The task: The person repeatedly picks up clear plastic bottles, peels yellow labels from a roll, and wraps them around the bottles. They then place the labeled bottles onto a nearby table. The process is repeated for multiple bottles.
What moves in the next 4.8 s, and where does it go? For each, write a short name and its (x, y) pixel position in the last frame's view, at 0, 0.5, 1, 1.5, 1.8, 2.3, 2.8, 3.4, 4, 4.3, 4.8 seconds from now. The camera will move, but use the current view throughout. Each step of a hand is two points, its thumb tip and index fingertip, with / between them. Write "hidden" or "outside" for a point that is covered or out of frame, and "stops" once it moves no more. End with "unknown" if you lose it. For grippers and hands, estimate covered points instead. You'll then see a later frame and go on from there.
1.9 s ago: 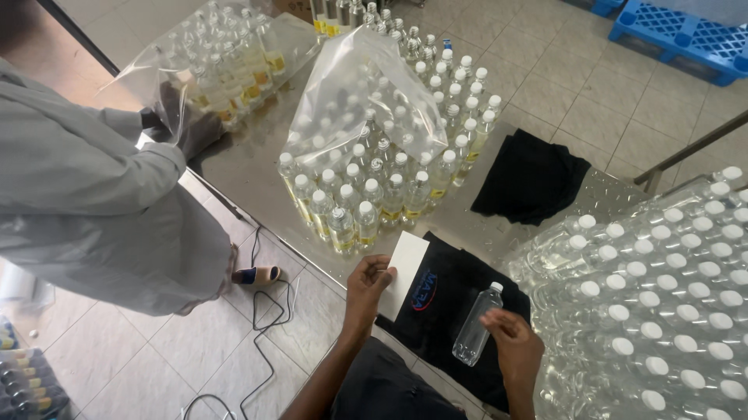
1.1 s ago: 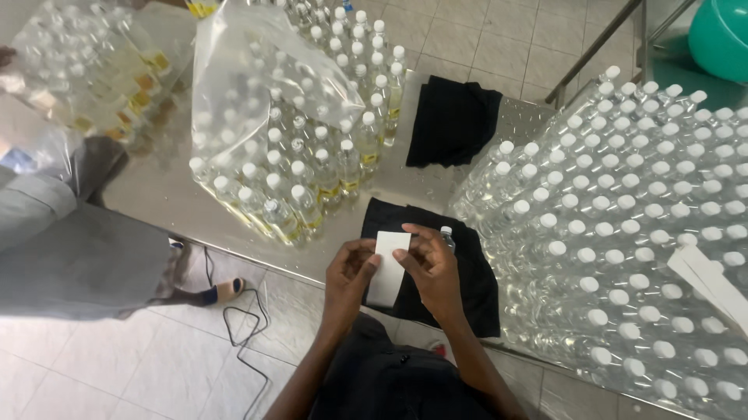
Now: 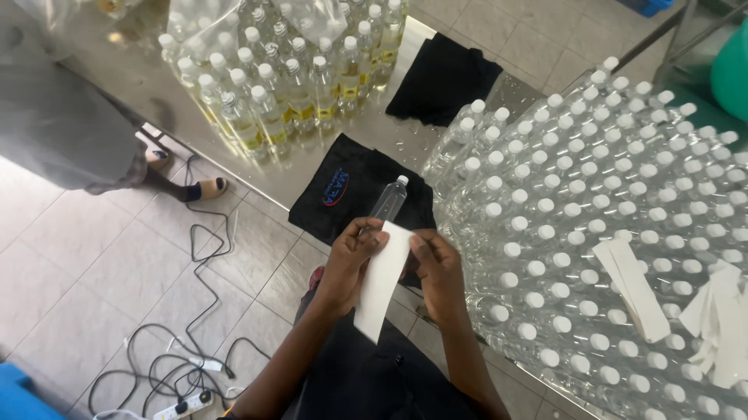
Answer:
yellow bottle label: (381, 280) (413, 236) (386, 223) (363, 217) (357, 210) (339, 220) (337, 220) (349, 225) (350, 203) (330, 198) (342, 218)
white label backing strip: hidden hidden hidden hidden hidden hidden hidden hidden (366, 202) (359, 222) (340, 245)
left hand: (386, 235)/(385, 225) (370, 246)/(360, 227) (374, 231)/(367, 213) (347, 207)/(347, 198) (343, 200)/(346, 191) (336, 202)/(342, 197) (335, 208)/(344, 203) (343, 209)/(347, 203) (327, 197)/(329, 191) (299, 178)/(291, 168) (342, 196)/(335, 175)
right hand: (417, 236)/(405, 239) (458, 240)/(489, 228) (373, 234)/(385, 210) (348, 220)/(354, 201) (345, 211)/(351, 195) (345, 207)/(341, 197) (352, 213)/(346, 207) (350, 218)/(351, 208) (377, 207)/(375, 210) (378, 240)/(375, 245) (357, 205)/(357, 197)

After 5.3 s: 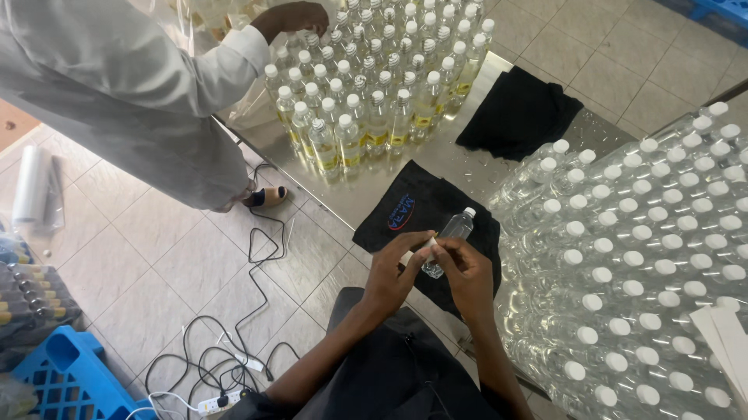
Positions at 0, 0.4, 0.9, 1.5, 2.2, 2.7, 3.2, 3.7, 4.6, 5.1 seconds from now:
yellow bottle label: (422, 250) (423, 271) (434, 255) (457, 280) (454, 217) (487, 208) (417, 177) (375, 203) (443, 254) (445, 258)
white label backing strip: (411, 277) (406, 276) (400, 275) (435, 281) (377, 214) (354, 229) (366, 252) (377, 257) (392, 264) (397, 274)
left hand: (428, 249)/(433, 234) (421, 244)/(426, 241) (362, 222)/(372, 222) (449, 288)/(433, 277) (359, 209)/(359, 220) (383, 191)/(388, 187) (390, 197)/(393, 206) (362, 205)/(361, 213) (431, 241)/(420, 243) (430, 247)/(421, 244)
right hand: (433, 245)/(430, 243) (432, 258)/(428, 255) (464, 264)/(458, 262) (473, 284)/(468, 281) (502, 224)/(498, 222) (490, 216)/(493, 215) (397, 220)/(403, 202) (406, 202)/(395, 204) (461, 264)/(473, 259) (463, 267)/(476, 263)

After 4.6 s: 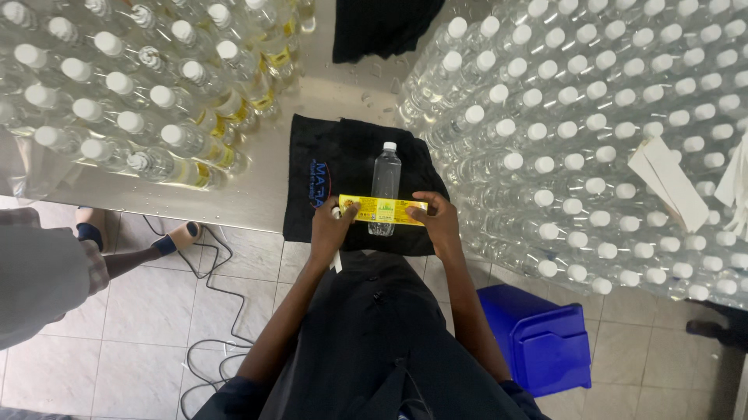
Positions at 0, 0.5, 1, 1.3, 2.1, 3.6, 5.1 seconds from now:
clear plastic bottle with white cap: (385, 190) (385, 190) (385, 190) (385, 190) (385, 190) (380, 185) (323, 197)
yellow bottle label: (382, 210) (386, 211) (386, 211) (384, 212) (382, 213) (362, 208) (320, 222)
white label backing strip: (337, 252) (347, 254) (346, 255) (345, 257) (349, 258) (360, 240) (322, 277)
left hand: (363, 206)/(353, 211) (365, 209)/(354, 206) (365, 210)/(350, 203) (365, 210)/(350, 204) (363, 208)/(348, 204) (358, 208)/(345, 201) (299, 256)/(298, 223)
right hand: (404, 212)/(413, 196) (407, 213)/(417, 199) (408, 213)/(417, 199) (407, 212)/(417, 199) (402, 212)/(413, 201) (368, 192)/(390, 176) (321, 202)/(316, 174)

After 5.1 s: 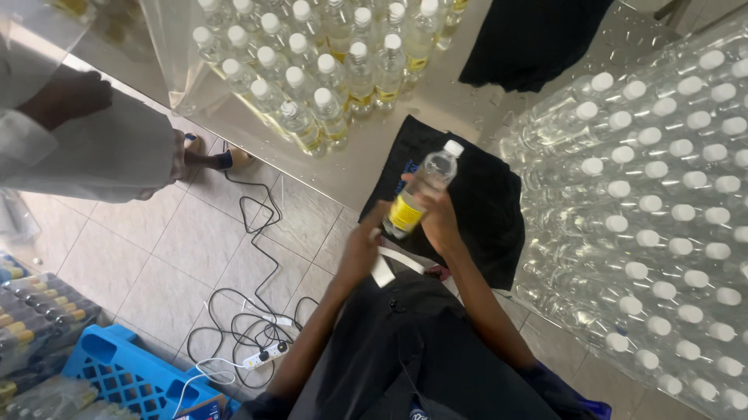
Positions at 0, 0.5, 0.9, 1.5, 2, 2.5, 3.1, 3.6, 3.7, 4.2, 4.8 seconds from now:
clear plastic bottle with white cap: (421, 191) (361, 114) hidden hidden hidden hidden hidden hidden hidden hidden hidden
white label backing strip: (389, 264) (335, 241) (436, 224) outside hidden hidden hidden hidden hidden hidden hidden
left hand: (375, 237)/(386, 208) (313, 227)/(316, 207) (438, 187)/(445, 180) (579, 259)/(573, 234) (554, 255)/(550, 242) (551, 256)/(552, 250) (539, 252)/(539, 243) (522, 248)/(524, 240) (532, 252)/(535, 245) (609, 282)/(608, 275) (605, 282)/(602, 276)
right hand: (415, 196)/(417, 170) (344, 124)/(375, 91) (426, 231)/(430, 201) outside outside outside outside outside outside outside outside

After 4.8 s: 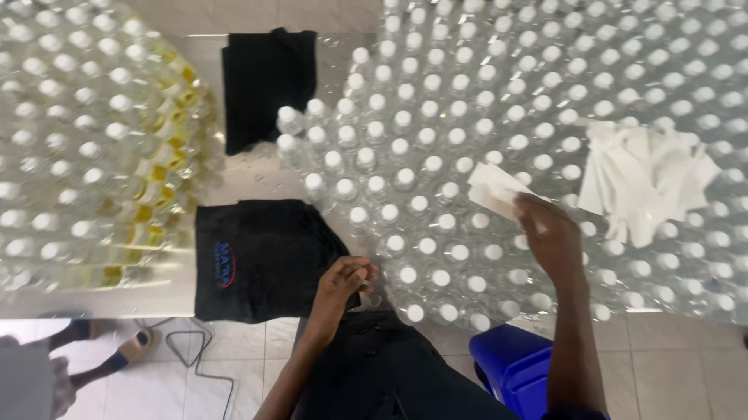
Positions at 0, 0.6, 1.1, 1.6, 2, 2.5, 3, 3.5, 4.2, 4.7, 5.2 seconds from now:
yellow bottle label: (505, 190) (312, 273) (201, 314) (199, 315) (201, 307) (168, 304) (172, 322) (172, 304) (196, 306) (203, 316) (215, 311)
clear plastic bottle with white cap: hidden hidden (330, 196) (297, 258) (247, 270) stops
left hand: (363, 271)/(370, 263) (289, 279)/(296, 251) (178, 303)/(184, 293) (181, 307)/(196, 293) (190, 292)/(201, 279) (171, 305)/(160, 286) (146, 309)/(165, 300) (142, 303)/(165, 298) (154, 315)/(156, 297) (195, 302)/(210, 294) (190, 308)/(203, 296)
right hand: (521, 213)/(517, 199) (289, 297)/(285, 284) (312, 180)/(332, 179) (276, 222)/(298, 223) (204, 264)/(210, 254) (184, 290)/(190, 283) (168, 309)/(174, 303) (183, 303)/(189, 296) (199, 284)/(195, 277) (196, 299)/(199, 290) (236, 273)/(237, 273)

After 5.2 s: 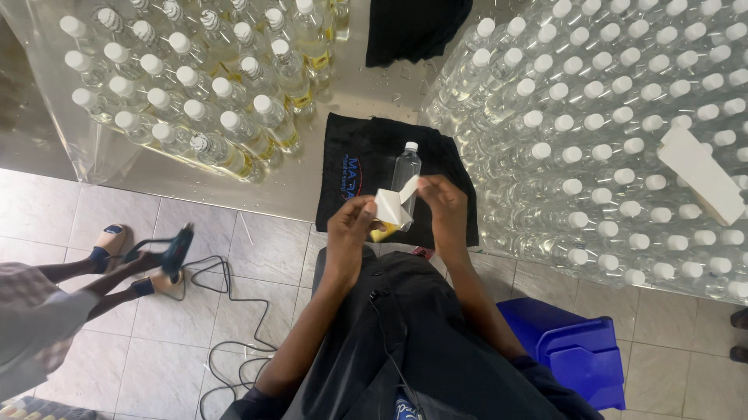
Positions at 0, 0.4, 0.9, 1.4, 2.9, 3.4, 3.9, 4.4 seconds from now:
yellow bottle label: (390, 213) (363, 201) (371, 205) (400, 225) (414, 207) (451, 182) (415, 207) (402, 211)
white label backing strip: (408, 190) (419, 194) hidden hidden (396, 243) (328, 223) (355, 219) (344, 220)
left hand: (370, 205)/(378, 197) (321, 206)/(331, 201) (352, 211)/(365, 195) (365, 196)/(370, 174) (398, 239)/(405, 216) (356, 208)/(360, 229) (397, 209)/(394, 223) (400, 211)/(374, 210)
right hand: (422, 181)/(414, 181) (450, 179)/(455, 173) (379, 221)/(370, 183) (417, 246)/(384, 239) (447, 190)/(443, 187) (468, 195)/(467, 196) (436, 213)/(435, 212) (415, 217)/(421, 216)

